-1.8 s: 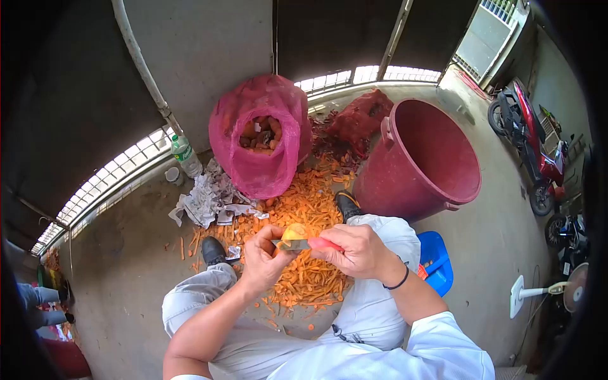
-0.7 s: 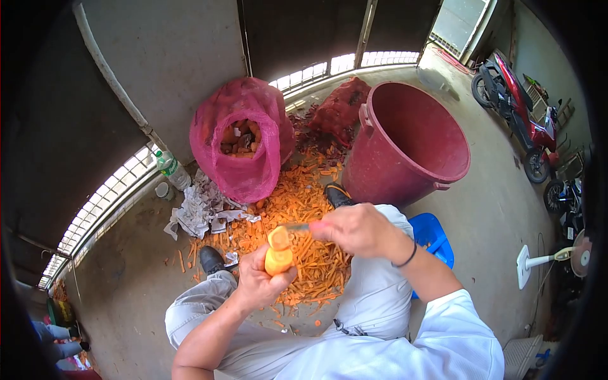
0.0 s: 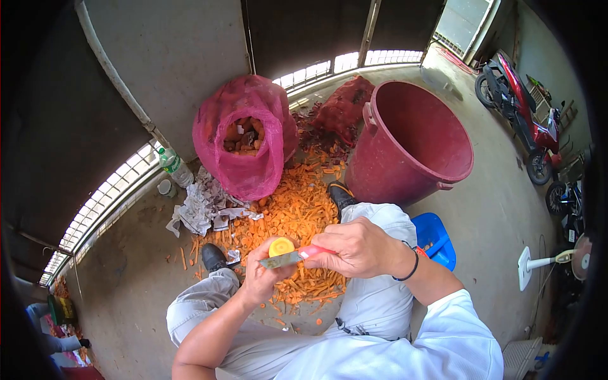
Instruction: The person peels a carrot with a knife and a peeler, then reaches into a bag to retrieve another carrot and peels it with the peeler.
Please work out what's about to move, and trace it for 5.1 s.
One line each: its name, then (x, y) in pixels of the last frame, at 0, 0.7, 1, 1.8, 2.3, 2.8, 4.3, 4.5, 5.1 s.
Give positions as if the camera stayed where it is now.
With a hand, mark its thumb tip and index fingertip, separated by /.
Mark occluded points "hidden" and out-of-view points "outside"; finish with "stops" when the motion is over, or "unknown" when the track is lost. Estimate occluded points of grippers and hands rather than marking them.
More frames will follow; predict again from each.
large peeled carrot: (281, 252) (275, 254) (277, 260) (287, 251) (291, 251) (288, 249) (280, 259) (289, 267) (301, 260)
red-handled knife: (299, 255) (296, 258) (303, 256) (303, 247) (331, 215) (331, 214) (298, 217) (322, 193) (316, 210)
left hand: (292, 264)/(293, 249) (279, 269)/(276, 253) (275, 275)/(281, 259) (289, 252)/(289, 238) (302, 264)/(293, 242) (301, 263)/(287, 240) (267, 224)/(285, 245) (283, 236)/(300, 254) (300, 248)/(306, 239)
right hand: (311, 269)/(318, 254) (309, 271)/(322, 253) (315, 265)/(327, 250) (317, 257)/(323, 239) (336, 225)/(350, 217) (336, 224)/(337, 215) (291, 246)/(305, 229) (308, 203)/(318, 203) (305, 220)/(315, 229)

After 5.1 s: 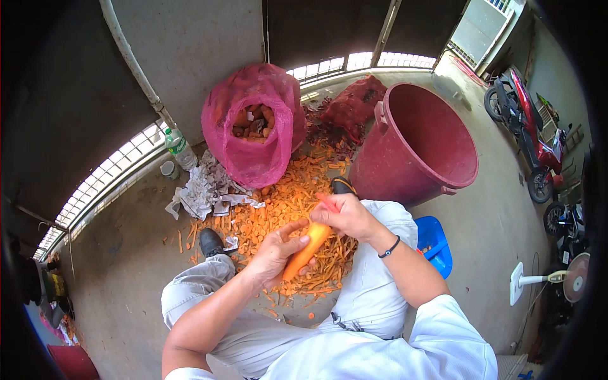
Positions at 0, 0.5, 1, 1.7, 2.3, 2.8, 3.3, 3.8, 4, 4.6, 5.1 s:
large peeled carrot: (306, 249) (333, 198) (339, 199) (451, 150) hidden hidden hidden hidden hidden hidden hidden
red-handled knife: (325, 200) (385, 181) (361, 197) (480, 168) (428, 229) (425, 232) hidden hidden hidden (428, 237) (428, 237)
orange Y-shaped peeler: (421, 254) (421, 254) (421, 254) (421, 254) (421, 254) (421, 254) (424, 193) (317, 163) (321, 152) (332, 146) (329, 145)
left hand: (307, 237)/(312, 228) (278, 208)/(277, 209) (338, 217)/(332, 182) (288, 187)/(286, 177) (287, 206)/(282, 200) (285, 225)/(281, 202) (258, 192)/(253, 183) (253, 121)/(252, 119) (268, 112)/(266, 111) (260, 109)/(262, 107) (261, 103)/(259, 101)
right hand: (313, 209)/(321, 219) (356, 197)/(356, 182) (340, 205)/(344, 193) (468, 156)/(470, 157) (430, 236)/(436, 234) (427, 248)/(433, 241) (420, 202)/(424, 190) (323, 173)/(323, 160) (327, 163)/(327, 150) (335, 158)/(334, 142) (332, 156)/(331, 143)

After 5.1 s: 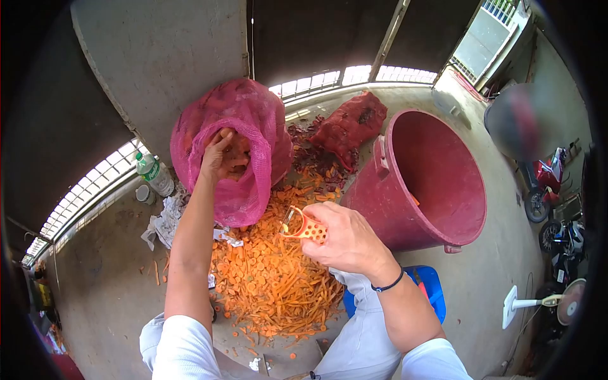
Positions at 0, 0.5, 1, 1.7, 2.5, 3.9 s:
orange Y-shaped peeler: (305, 226) (307, 217) (307, 217) (241, 288) (249, 292) (263, 271)
small slender carrot: (226, 139) (228, 158) (214, 201) (225, 277) (232, 291) (230, 299)
left hand: (231, 136)/(230, 131) (210, 147)/(225, 144) (200, 190)/(217, 178) (213, 255)/(225, 244) (228, 277)/(241, 264) (211, 287)/(229, 271)
right hand: (309, 240)/(310, 216) (311, 234)/(315, 209) (305, 240)/(305, 205) (248, 299)/(243, 284) (258, 292)/(251, 277) (274, 279)/(275, 259)

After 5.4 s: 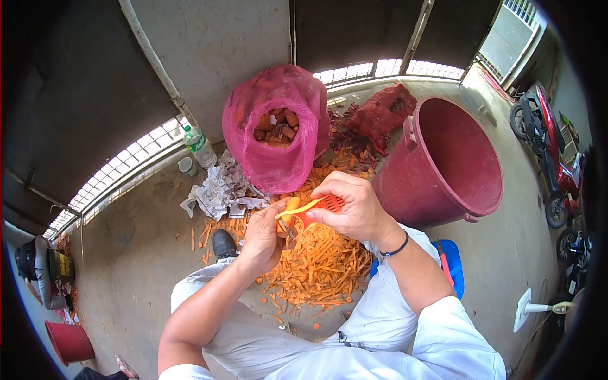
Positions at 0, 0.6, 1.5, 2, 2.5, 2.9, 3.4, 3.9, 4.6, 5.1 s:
orange Y-shaped peeler: (310, 211) (324, 196) (320, 203) (343, 175) (304, 217) (347, 174) (304, 214) (301, 219) (303, 220) (349, 168)
small slender carrot: (288, 216) (282, 214) (284, 219) (289, 228) (286, 216) (288, 231) (283, 217) (280, 217) (282, 221) (287, 236)
left hand: (282, 202)/(294, 199) (275, 197)/(290, 202) (280, 204)/(296, 203) (283, 210)/(296, 211) (280, 202)/(292, 206) (282, 213)/(295, 213) (275, 204)/(287, 206) (271, 206)/(280, 203) (276, 208)/(287, 208) (284, 219)/(299, 217)
right hand: (312, 214)/(316, 198) (326, 198)/(331, 184) (319, 207)/(325, 193) (348, 174)/(354, 163) (304, 221)/(311, 204) (354, 167)/(358, 157) (304, 218)/(311, 201) (303, 221)/(309, 206) (305, 221)/(312, 204) (351, 168)/(358, 159)

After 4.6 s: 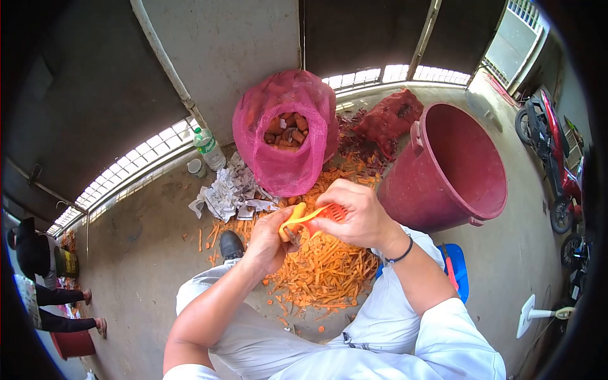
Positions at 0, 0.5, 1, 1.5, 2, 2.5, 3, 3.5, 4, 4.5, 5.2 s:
orange Y-shaped peeler: (314, 219) (361, 170) (306, 224) (354, 173) (334, 184) (344, 178) (339, 183) (327, 205) (351, 182) (336, 203) (341, 196)
small slender carrot: (293, 220) (298, 235) (290, 221) (295, 233) (298, 249) (286, 233) (300, 222) (297, 226) (293, 229) (299, 225) (301, 225)
left hand: (288, 208)/(298, 209) (296, 218)/(310, 216) (286, 210)/(295, 205) (290, 219)/(303, 215) (297, 219)/(318, 217) (305, 229)/(296, 219) (306, 230)/(304, 207) (306, 237)/(311, 220) (301, 241)/(308, 221) (314, 245)/(304, 212) (309, 239)/(309, 219)
right hand: (316, 221)/(323, 204) (361, 171)/(367, 162) (310, 226)/(317, 210) (357, 174)/(364, 165) (336, 181)/(346, 174) (349, 174)/(358, 166) (347, 180)/(353, 169) (336, 203)/(339, 190) (361, 177)/(367, 167) (344, 200)/(348, 188) (347, 193)/(354, 181)

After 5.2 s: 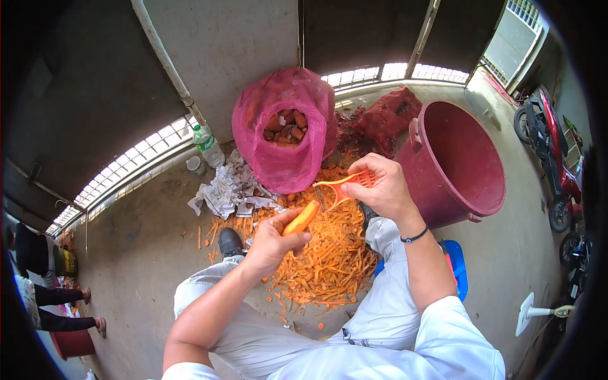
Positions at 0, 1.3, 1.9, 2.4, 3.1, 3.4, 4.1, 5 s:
red-handled knife: (448, 262) (448, 262) (448, 262) (447, 262) (415, 248) (326, 250) (327, 249) (332, 247)
orange Y-shaped peeler: (342, 188) (357, 176) (453, 287) (434, 301) stops
small slender carrot: (301, 219) (297, 226) (302, 227) (284, 232) (309, 245) stops
left hand: (309, 234)/(309, 213) (309, 235)/(293, 213) (304, 232)/(292, 211) (282, 211)/(295, 218) (316, 250)/(307, 238) (308, 250)/(296, 240) (308, 255)/(291, 245) (304, 248)/(315, 239)
right hand: (347, 187)/(354, 176) (361, 172)/(367, 158) (444, 279)/(448, 275) (446, 270)/(453, 264) (415, 256)/(416, 247) (334, 262)/(344, 249) (334, 261)/(346, 252) (340, 262)/(343, 247)

